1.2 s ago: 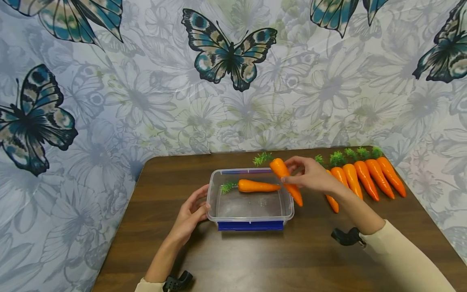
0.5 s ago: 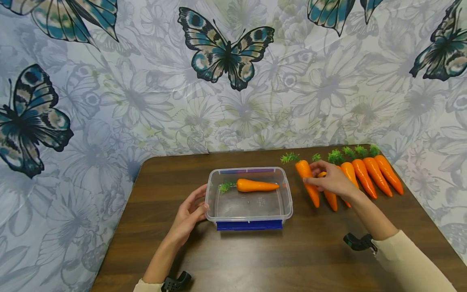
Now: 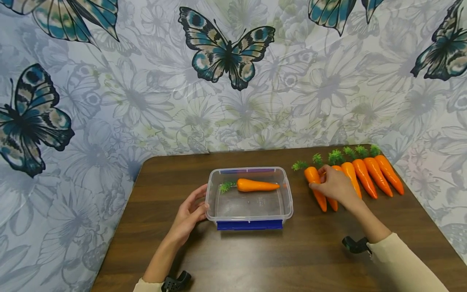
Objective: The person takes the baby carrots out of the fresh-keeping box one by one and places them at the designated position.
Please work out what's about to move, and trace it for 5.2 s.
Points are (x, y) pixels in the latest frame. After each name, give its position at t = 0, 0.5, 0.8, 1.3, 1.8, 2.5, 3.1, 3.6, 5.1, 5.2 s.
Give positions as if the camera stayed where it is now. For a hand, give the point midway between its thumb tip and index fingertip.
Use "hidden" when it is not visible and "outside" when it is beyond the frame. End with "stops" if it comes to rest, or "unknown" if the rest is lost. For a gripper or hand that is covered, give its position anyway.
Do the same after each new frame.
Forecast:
orange toy carrot with green leaves: (255, 186) (255, 186) (255, 186) (255, 186) (255, 186) (252, 187) (254, 193) (253, 194) (296, 179) (299, 181)
right hand: (308, 180) (308, 182) (309, 182) (297, 172) (258, 179) (239, 188) (241, 193) (240, 192) (282, 168) (285, 169)

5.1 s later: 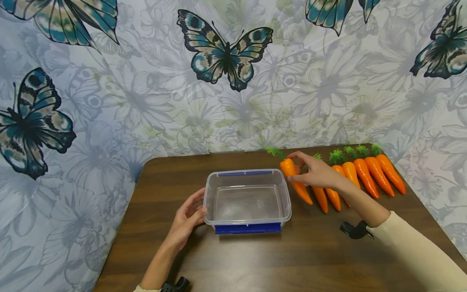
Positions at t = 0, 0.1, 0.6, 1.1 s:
orange toy carrot with green leaves: (296, 179) (299, 181) (304, 191) (305, 194)
right hand: (282, 168) (285, 170) (293, 181) (293, 184)

